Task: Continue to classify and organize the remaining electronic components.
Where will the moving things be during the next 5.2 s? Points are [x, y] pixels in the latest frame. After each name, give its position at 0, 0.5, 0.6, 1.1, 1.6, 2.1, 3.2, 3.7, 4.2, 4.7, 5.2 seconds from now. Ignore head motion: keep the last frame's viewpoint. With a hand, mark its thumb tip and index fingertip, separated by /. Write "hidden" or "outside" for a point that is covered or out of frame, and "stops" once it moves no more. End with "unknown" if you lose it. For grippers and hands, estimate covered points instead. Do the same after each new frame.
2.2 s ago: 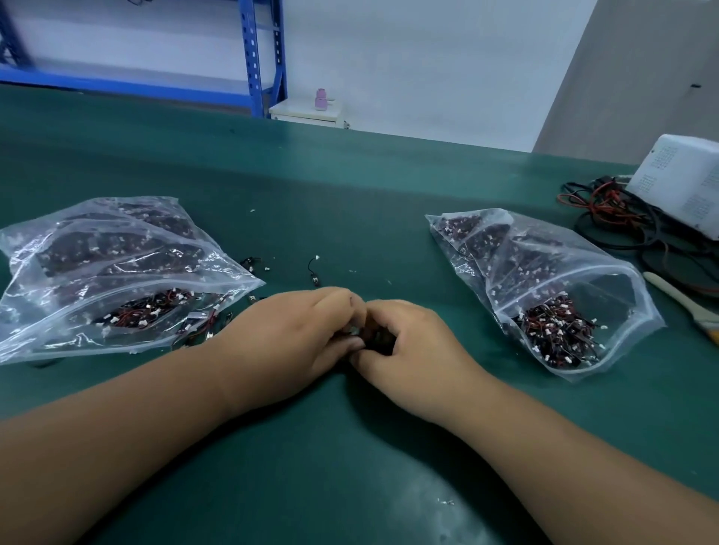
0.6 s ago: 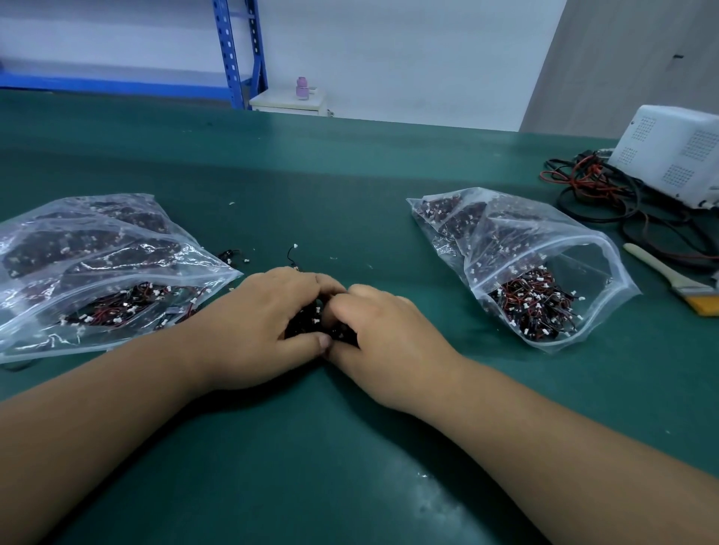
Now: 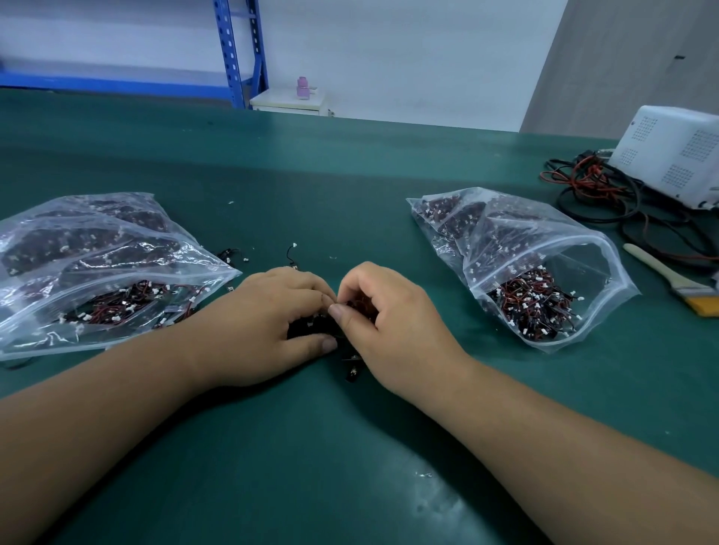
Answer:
bunch of small black wired components: [320, 324] [301, 324] [301, 324] [303, 316] [306, 313] [305, 316] [318, 335] [310, 319] [316, 345] [315, 344] [303, 341]
small black module with wire and white plug: [353, 371] [353, 371] [353, 371] [353, 371] [353, 371] [353, 371] [353, 371] [347, 358] [350, 349] [346, 359] [346, 359]
small black module with wire and white plug: hidden hidden hidden [335, 316] [337, 309] [379, 267] [383, 252] [382, 254] [373, 262] [373, 274] [387, 256]
left hand: [336, 339]/[341, 319] [327, 331]/[331, 328] [327, 330]/[329, 329] [320, 315]/[321, 317] [323, 313]/[325, 313] [327, 318]/[326, 319] [347, 329]/[348, 333] [332, 308]/[346, 304] [333, 344]/[340, 346] [336, 331]/[342, 336] [318, 338]/[329, 339]
right hand: [333, 307]/[345, 308] [343, 306]/[345, 290] [344, 304]/[342, 288] [355, 305]/[338, 297] [335, 312]/[343, 321] [371, 268]/[374, 282] [380, 255]/[380, 265] [377, 256]/[377, 266] [367, 266]/[367, 265] [371, 273]/[376, 278] [383, 257]/[387, 268]

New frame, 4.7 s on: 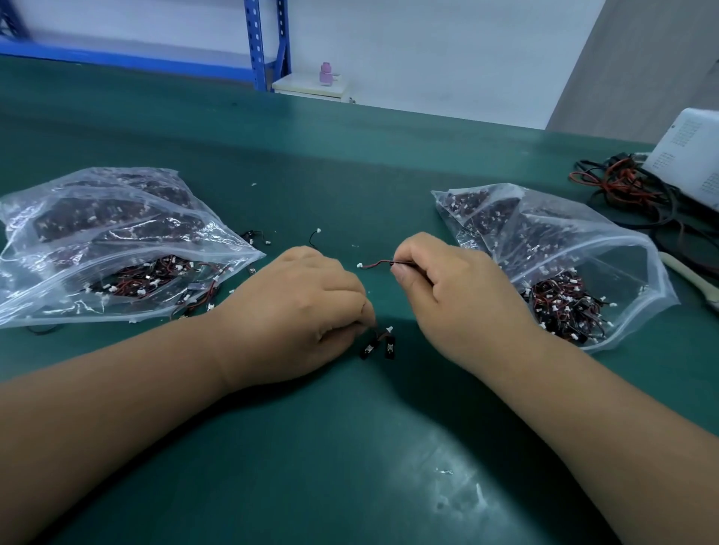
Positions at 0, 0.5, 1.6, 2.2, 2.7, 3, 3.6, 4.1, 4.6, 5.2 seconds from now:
bunch of small black wired components: [337, 331] [325, 328] hidden hidden [316, 288] [321, 288] [274, 310] [309, 291] stops
small black module with wire and white plug: [399, 264] [415, 247] [406, 356] stops
left hand: [358, 320]/[364, 326] [340, 326]/[351, 327] [332, 293]/[325, 290] [335, 285]/[323, 288] [336, 286]/[319, 282] [341, 288]/[321, 282] [324, 267]/[306, 264] [333, 305]/[345, 255] [327, 282]/[319, 274] [319, 282]/[302, 282]
right hand: [398, 263]/[403, 269] [412, 247]/[415, 260] [404, 279]/[399, 281] [403, 282]/[392, 281] [409, 283]/[395, 283] [405, 283]/[394, 282] [401, 281]/[392, 279] [396, 283]/[389, 280] [395, 284]/[390, 282] [399, 281]/[391, 277]

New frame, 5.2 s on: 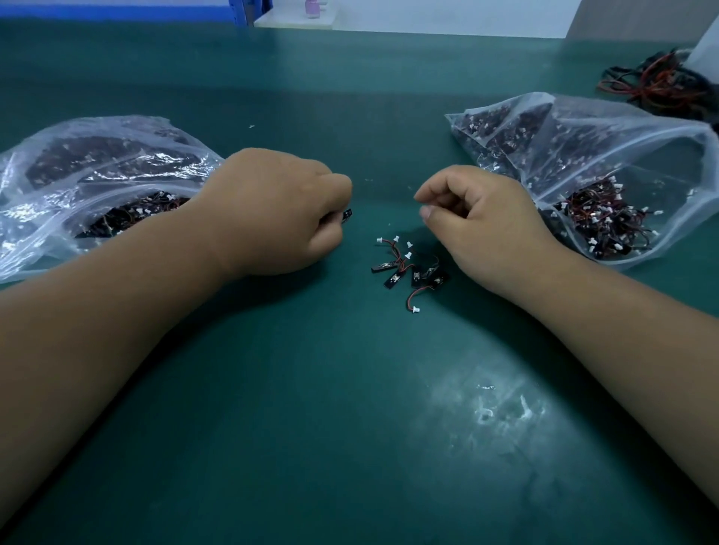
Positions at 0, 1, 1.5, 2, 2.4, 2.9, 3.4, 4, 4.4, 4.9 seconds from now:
bunch of small black wired components: [326, 219] [328, 230] [333, 233] [331, 236] [330, 217] [347, 218] [344, 232] [326, 217] stops
small black module with wire and white plug: hidden [403, 227] [367, 289] stops
small black module with wire and white plug: hidden hidden hidden hidden hidden [367, 218] [364, 233] [394, 224] [408, 289] [414, 278]
small black module with wire and white plug: hidden hidden hidden hidden hidden hidden hidden [409, 211] [435, 331] [432, 320]
left hand: [338, 213]/[319, 214] [351, 221]/[340, 219] [361, 231]/[344, 229] [348, 238]/[332, 235] [355, 219]/[342, 209] [381, 221]/[364, 190] [384, 240]/[372, 195] [351, 217]/[354, 194] [356, 223]/[351, 211] [351, 222]/[340, 211]
right hand: [422, 207]/[413, 203] [418, 212]/[421, 235] [415, 196]/[426, 224] [428, 197]/[434, 215] [418, 200]/[419, 211] [375, 232]/[362, 225] [382, 226]/[396, 246] [405, 215]/[412, 233] [410, 288]/[411, 289] [427, 274]/[405, 290]

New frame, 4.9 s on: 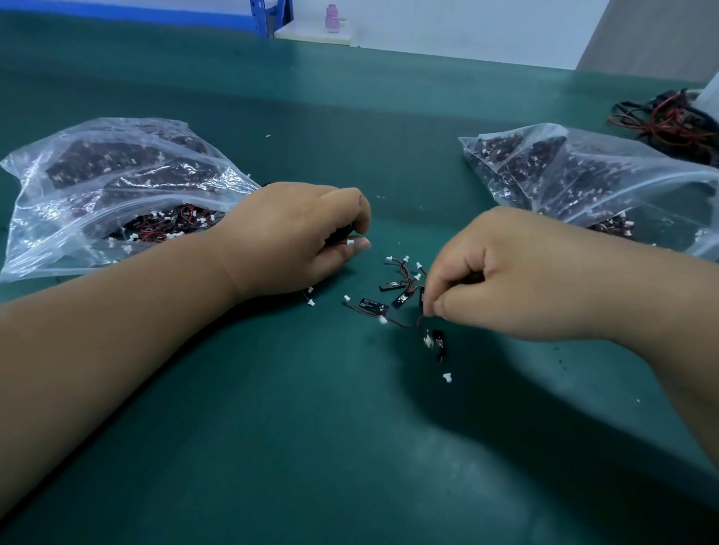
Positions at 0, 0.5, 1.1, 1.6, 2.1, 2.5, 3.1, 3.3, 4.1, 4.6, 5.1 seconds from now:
bunch of small black wired components: [340, 235] [334, 214] [250, 241] [295, 216] [304, 208] [304, 211] [296, 216] [297, 215] stops
small black module with wire and white plug: [424, 301] [419, 352] [419, 352] [419, 352] [419, 352] [419, 352] [419, 352] [419, 352] [419, 352] [419, 352] hidden
small black module with wire and white plug: hidden hidden [303, 255] [314, 259] [393, 287] [421, 313] [459, 350] [459, 350] [459, 350] [459, 350] hidden
small black module with wire and white plug: hidden [276, 284] [276, 284] [276, 284] [276, 284] [276, 284] [276, 284] [276, 284] [331, 271] [393, 365] hidden
left hand: [363, 240]/[353, 228] [369, 216]/[353, 213] [343, 184]/[327, 182] [307, 205]/[293, 207] [304, 203]/[299, 207] [307, 206]/[313, 205] [303, 218]/[311, 219] stops
right hand: [437, 299]/[415, 312] [429, 242]/[426, 259] [368, 272]/[362, 272] [311, 264]/[312, 254] [409, 271]/[423, 261] [450, 331]/[465, 313] [452, 271]/[453, 280] [369, 238]/[365, 234] [377, 272]/[387, 269] [427, 443]/[429, 254] [356, 290]/[367, 287]

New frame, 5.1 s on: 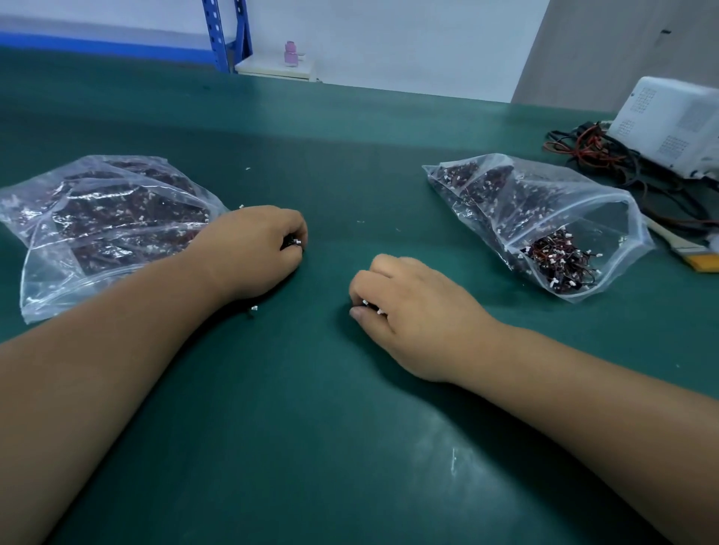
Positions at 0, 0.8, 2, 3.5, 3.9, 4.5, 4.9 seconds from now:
smaller clear zip bag of wired components: [541, 222] [541, 222] [541, 222] [541, 222] [555, 201] [585, 132] [529, 135]
bunch of small black wired components: [292, 240] [294, 245] [331, 262] [356, 289] stops
left hand: [294, 243]/[301, 247] [295, 245]/[302, 248] [338, 262]/[341, 263] [381, 296]/[378, 259] stops
right hand: [351, 307]/[359, 303] [423, 295]/[454, 308] [497, 253]/[511, 254] [567, 250]/[557, 238] [527, 266]/[526, 229] [578, 48]/[597, 62] [498, 23]/[515, 65]

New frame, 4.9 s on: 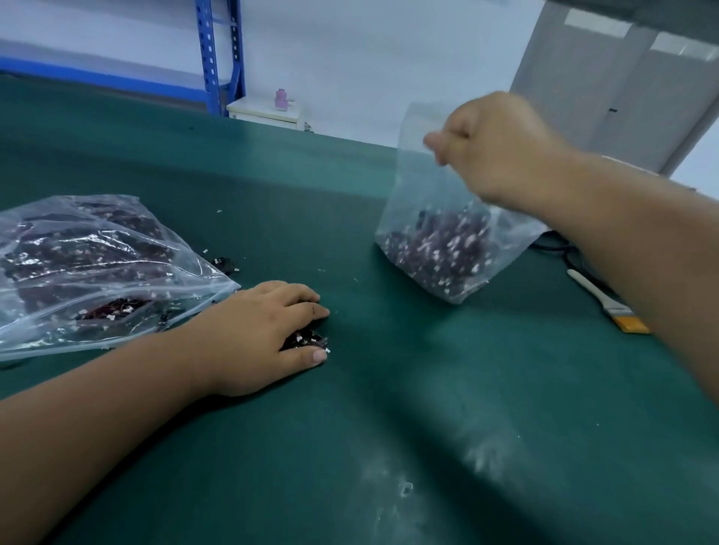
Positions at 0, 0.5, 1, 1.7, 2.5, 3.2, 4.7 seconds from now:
smaller clear zip bag of wired components: [452, 219] [469, 182] [427, 201] [461, 154] [453, 243] [492, 249] [498, 259]
bunch of small black wired components: [307, 339] [307, 339] [307, 339] [307, 339] [305, 337] [326, 344] [339, 316]
left hand: [326, 349]/[333, 307] [325, 348]/[335, 302] [327, 348]/[337, 302] [328, 348]/[338, 300] [329, 345]/[321, 288] [335, 343]/[338, 299] [330, 330]/[342, 280]
right hand: [434, 121]/[451, 153] [474, 18]/[495, 45] [407, 204]/[388, 163] [504, 116]/outside [390, 317]/[420, 311] [424, 266]/[432, 271] [331, 322]/[335, 309]

